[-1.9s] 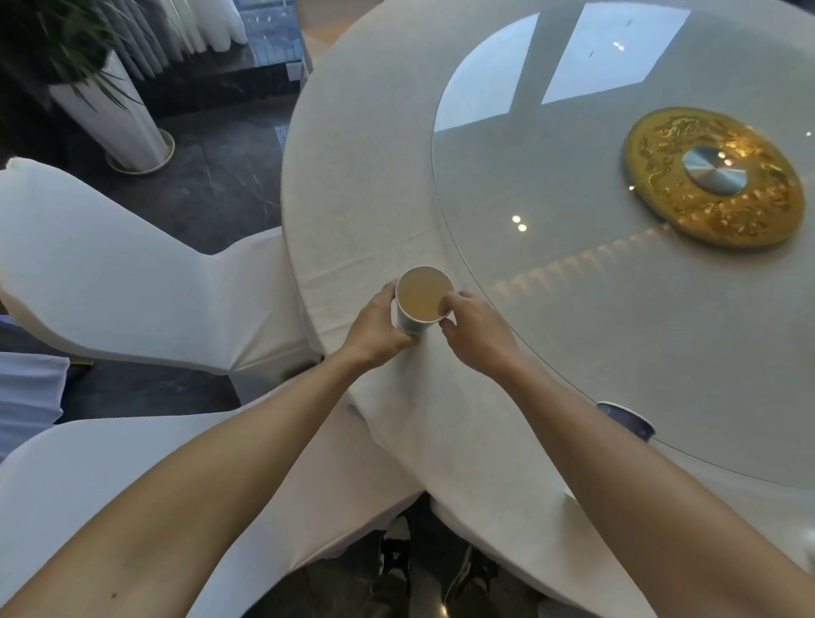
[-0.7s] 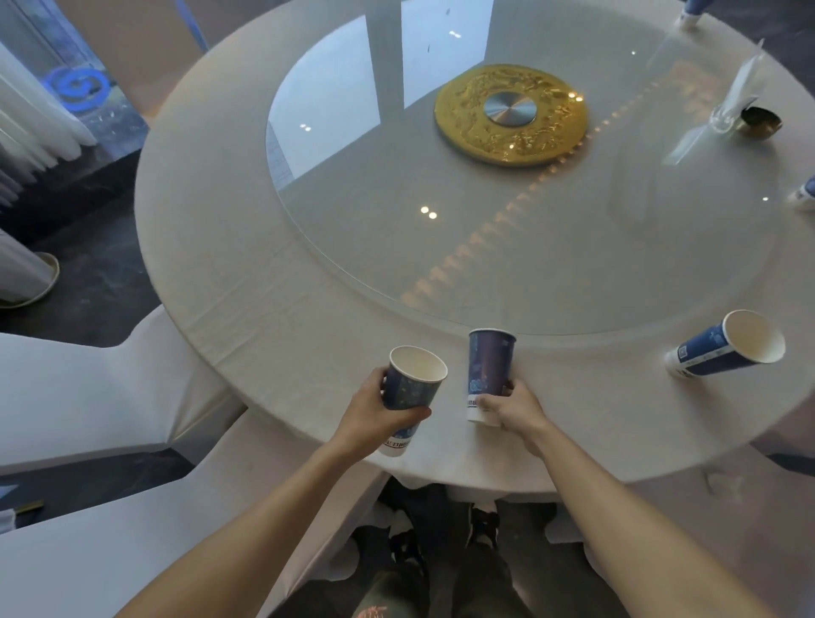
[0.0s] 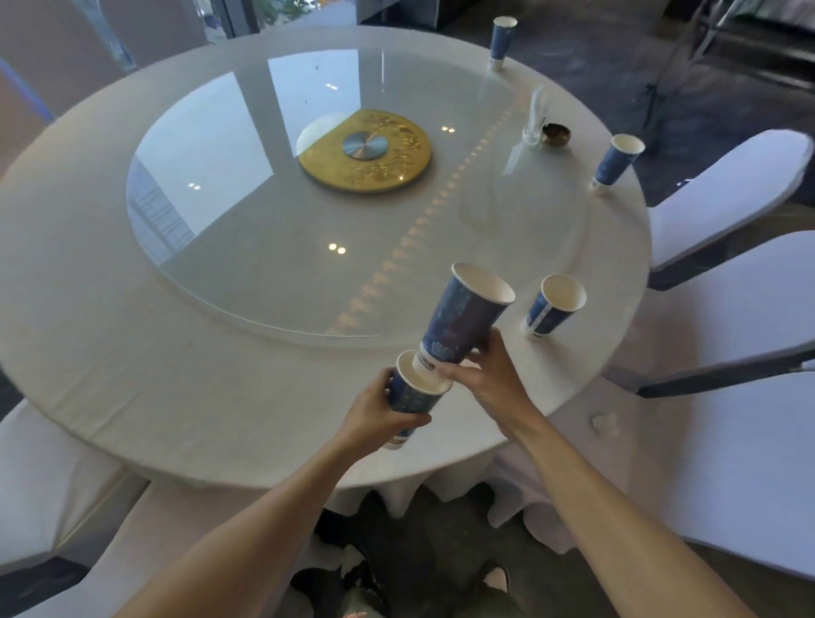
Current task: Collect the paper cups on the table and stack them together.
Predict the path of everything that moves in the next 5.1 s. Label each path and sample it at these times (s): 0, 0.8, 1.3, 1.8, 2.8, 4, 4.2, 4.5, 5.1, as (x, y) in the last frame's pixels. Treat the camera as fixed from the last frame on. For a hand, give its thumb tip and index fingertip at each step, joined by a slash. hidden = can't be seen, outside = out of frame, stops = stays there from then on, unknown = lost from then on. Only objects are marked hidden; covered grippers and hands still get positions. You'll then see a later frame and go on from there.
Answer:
blue paper cup: (413, 395) (544, 407) (551, 366) (521, 369) (604, 391) (634, 441) (618, 441) (616, 447) (732, 410)
blue paper cup: (460, 319) (566, 379) (566, 341) (531, 344) (620, 377) (641, 432) (621, 432) (616, 439) (737, 399)
blue paper cup: (553, 306) (553, 306) (553, 306) (543, 307) (640, 346) (600, 431) (587, 433) (589, 444) (669, 404)
crumpled white tissue: (604, 424) (604, 424) (604, 424) (604, 424) (604, 424) (604, 424) (604, 424) (631, 405) (707, 353)
left hand: (431, 420)/(412, 375) (560, 424)/(530, 376) (566, 383)/(544, 346) (540, 384)/(508, 355) (624, 416)/(594, 382) (651, 454)/(609, 426) (633, 450)/(591, 429) (631, 456)/(591, 440) (746, 413)/(686, 396)
right hand: (433, 370)/(461, 334) (557, 377)/(551, 343) (559, 339)/(557, 322) (553, 324)/(555, 273) (687, 327)/(682, 299) (652, 417)/(641, 395) (634, 430)/(614, 403) (625, 444)/(600, 435) (711, 361)/(715, 359)

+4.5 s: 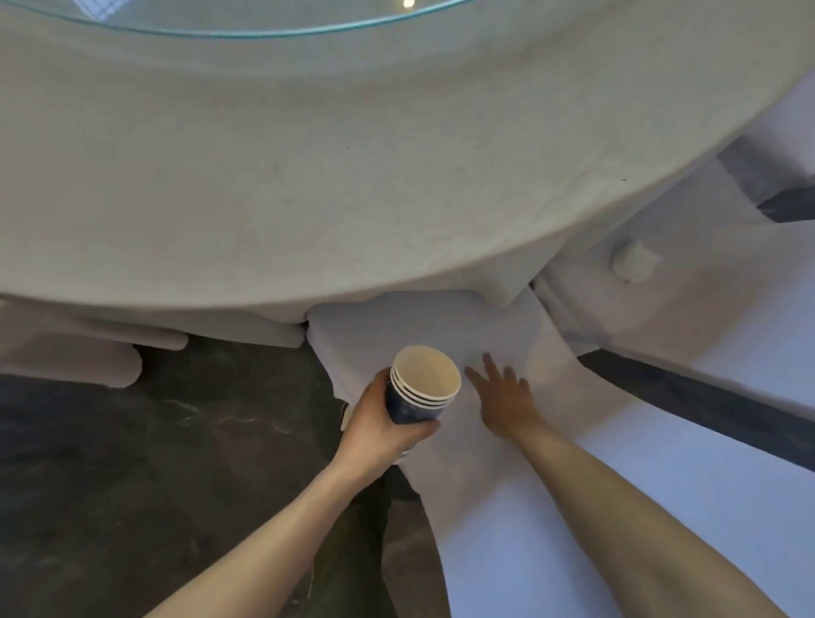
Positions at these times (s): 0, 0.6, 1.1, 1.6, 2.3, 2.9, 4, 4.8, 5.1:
blue paper cup: (409, 405) (552, 476) (684, 490) (691, 352) (737, 333) outside outside outside outside
blue paper cup: (416, 395) (560, 457) (703, 475) (694, 336) (736, 316) hidden hidden hidden hidden
blue paper cup: (425, 376) (564, 421) (707, 426) (678, 310) (716, 294) outside outside outside outside
crumpled white tissue: (510, 362) (636, 346) hidden hidden hidden hidden hidden hidden hidden
crumpled white tissue: (634, 261) (634, 261) (634, 261) (634, 261) outside outside hidden outside outside
left hand: (434, 427)/(405, 374) (621, 517)/(535, 407) (762, 547)/(677, 412) (748, 367)/(671, 310) (798, 338)/(692, 290) outside outside outside outside
right hand: (493, 401)/(476, 371) (633, 373)/(651, 376) outside/(802, 399) (707, 289)/(679, 226) (706, 275)/(685, 276) outside outside outside outside

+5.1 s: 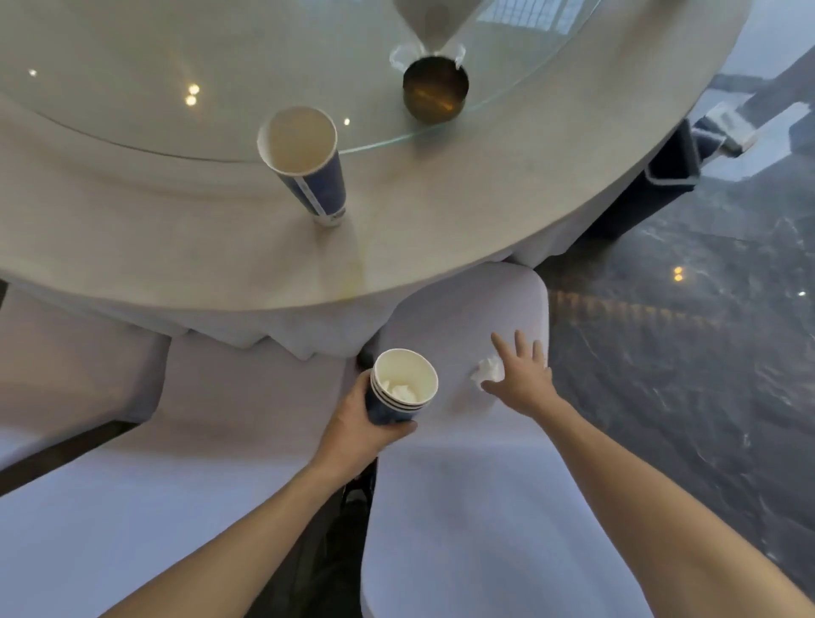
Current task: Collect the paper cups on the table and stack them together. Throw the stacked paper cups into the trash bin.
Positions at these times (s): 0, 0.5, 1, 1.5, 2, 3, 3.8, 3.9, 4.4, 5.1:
blue paper cup: (388, 408) (401, 406) (405, 376) (337, 341) (264, 368) (109, 325) (591, 352) (700, 448) outside hidden
blue paper cup: (404, 380) (415, 379) (428, 353) (354, 303) (277, 334) (97, 266) (625, 250) (754, 377) outside outside
blue paper cup: (307, 164) (307, 164) (307, 164) (307, 164) (307, 164) (305, 173) (551, 427) (638, 492) outside outside
crumpled white tissue: (400, 391) (411, 391) (420, 363) hidden hidden hidden hidden hidden hidden hidden
crumpled white tissue: (485, 372) (486, 348) (486, 306) (346, 303) (257, 296) (84, 284) (580, 528) (688, 581) outside hidden
left hand: (413, 429)/(391, 378) (421, 422)/(403, 377) (429, 404)/(407, 341) (369, 373)/(340, 304) (289, 398)/(272, 314) (143, 330)/(97, 275) (679, 438)/(606, 252) (760, 535)/(720, 345) outside outside
right hand: (481, 381)/(493, 335) (486, 408)/(475, 388) (472, 314)/(485, 307) (350, 302)/(349, 298) (161, 370)/(256, 415) (271, 196)/(327, 142) (526, 451)/(632, 384) (614, 506)/(749, 442) outside outside

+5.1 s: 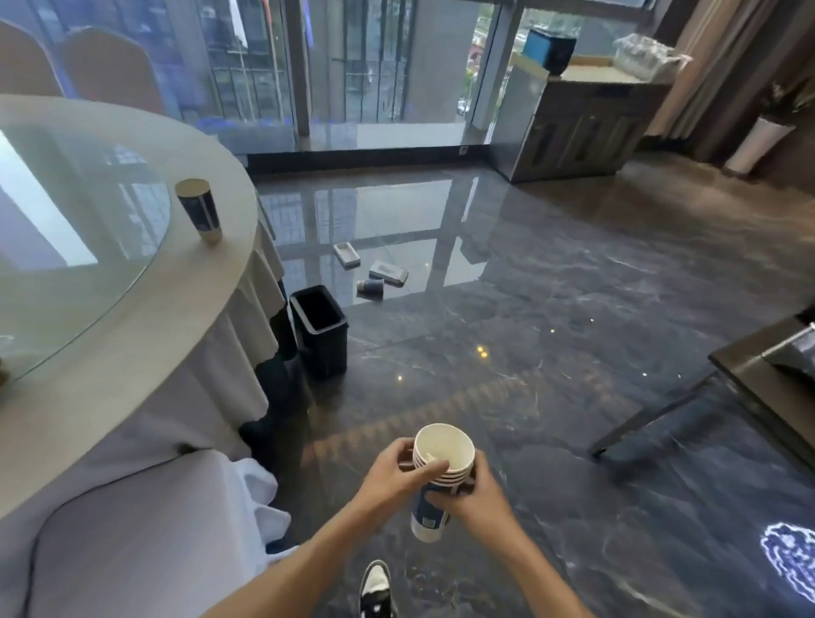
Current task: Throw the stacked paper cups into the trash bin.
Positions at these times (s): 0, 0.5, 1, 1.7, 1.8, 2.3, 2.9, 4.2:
blue paper cup: (443, 450) (411, 311) (322, 233) (177, 192) (161, 193) (117, 132) (278, 161) (313, 296)
blue paper cup: (432, 506) (411, 350) (348, 259) (209, 211) (195, 210) (164, 150) hidden hidden
blue paper cup: (200, 209) (200, 209) (200, 209) (200, 209) (200, 209) (225, 197) (295, 194) (324, 315)
left hand: (443, 471)/(428, 451) (418, 315)/(398, 312) (349, 244)/(316, 241) (205, 197)/(171, 201) (192, 196)/(156, 201) (159, 137)/(123, 141) (289, 162)/(269, 162) (306, 293)/(307, 302)
right hand: (428, 504)/(449, 459) (405, 342)/(416, 321) (344, 251)/(336, 238) (214, 201)/(219, 184) (200, 203)/(204, 181) (225, 193)/(217, 177) (284, 180)/(287, 168) (319, 301)/(320, 300)

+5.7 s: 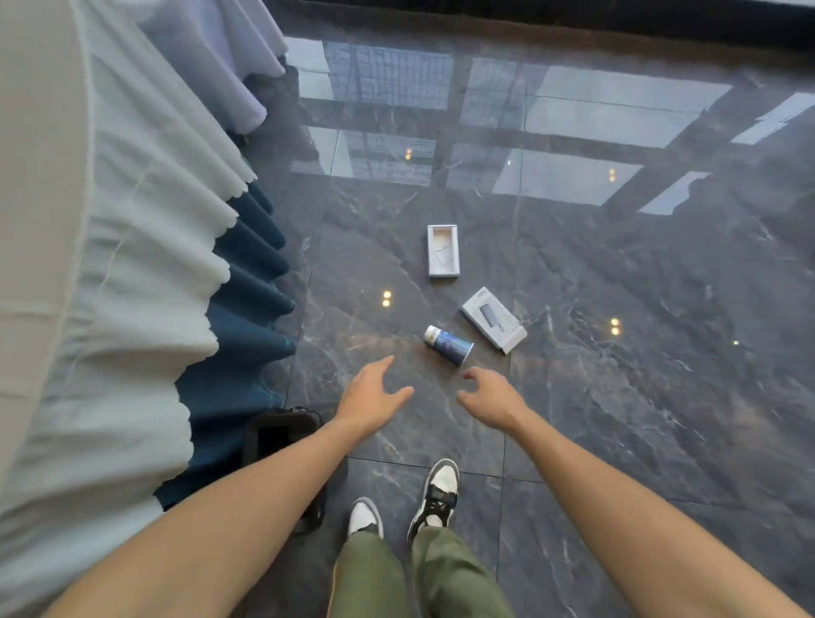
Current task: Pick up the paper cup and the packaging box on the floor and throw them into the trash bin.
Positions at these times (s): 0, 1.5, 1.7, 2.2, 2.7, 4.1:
blue paper cup: (448, 345) (457, 344) (456, 330) (444, 267) (426, 257) (377, 277)
white printed packaging box: (493, 320) (499, 310) (498, 308) (481, 268) (448, 264) (412, 281)
white open box tray: (442, 251) (442, 251) (442, 251) (442, 251) (435, 229) (406, 234)
left hand: (415, 385)/(392, 352) (446, 349)/(453, 329) (447, 339)/(451, 325) (446, 275)/(439, 265) (431, 254)/(429, 259) (378, 267)/(385, 281)
right hand: (463, 390)/(468, 373) (474, 320)/(495, 295) (473, 314)/(495, 292) (467, 253)/(487, 252) (447, 251)/(457, 253) (423, 279)/(419, 281)

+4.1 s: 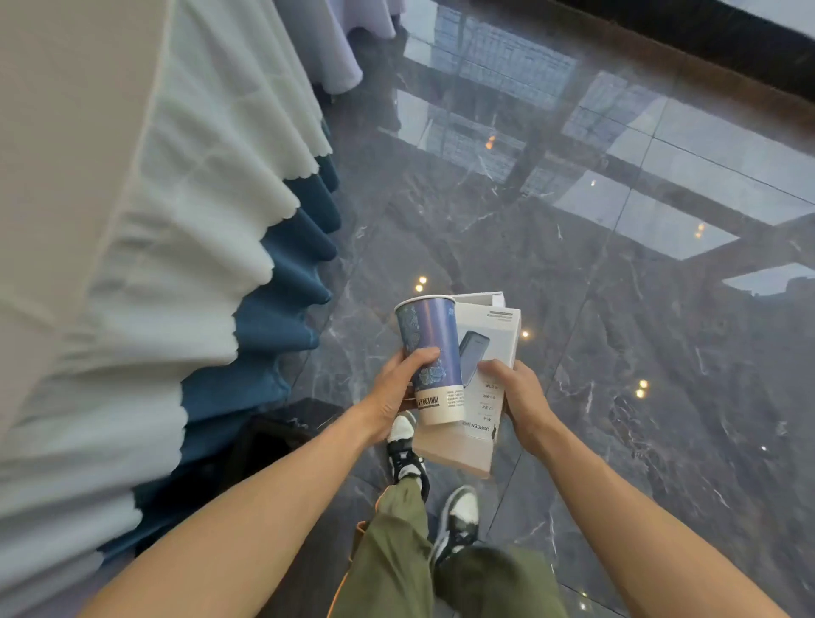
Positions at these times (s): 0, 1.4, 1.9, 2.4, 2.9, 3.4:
blue paper cup: (432, 357) (222, 496) (222, 496) hidden hidden hidden
white printed packaging box: (474, 386) (206, 609) outside (171, 563) (160, 545) (160, 545)
white open box tray: (479, 299) (276, 483) (191, 533) (159, 578) (195, 557) (218, 538)
left hand: (438, 355)/(438, 354) (231, 537)/(231, 532) (198, 556)/(211, 568) (150, 577)/(159, 571) (190, 548)/(205, 544) (210, 550)/(221, 558)
right hand: (483, 367)/(477, 368) (287, 546)/(303, 533) (243, 548)/(244, 551) (255, 510)/(275, 504) (219, 548)/(241, 541) (231, 524)/(256, 499)

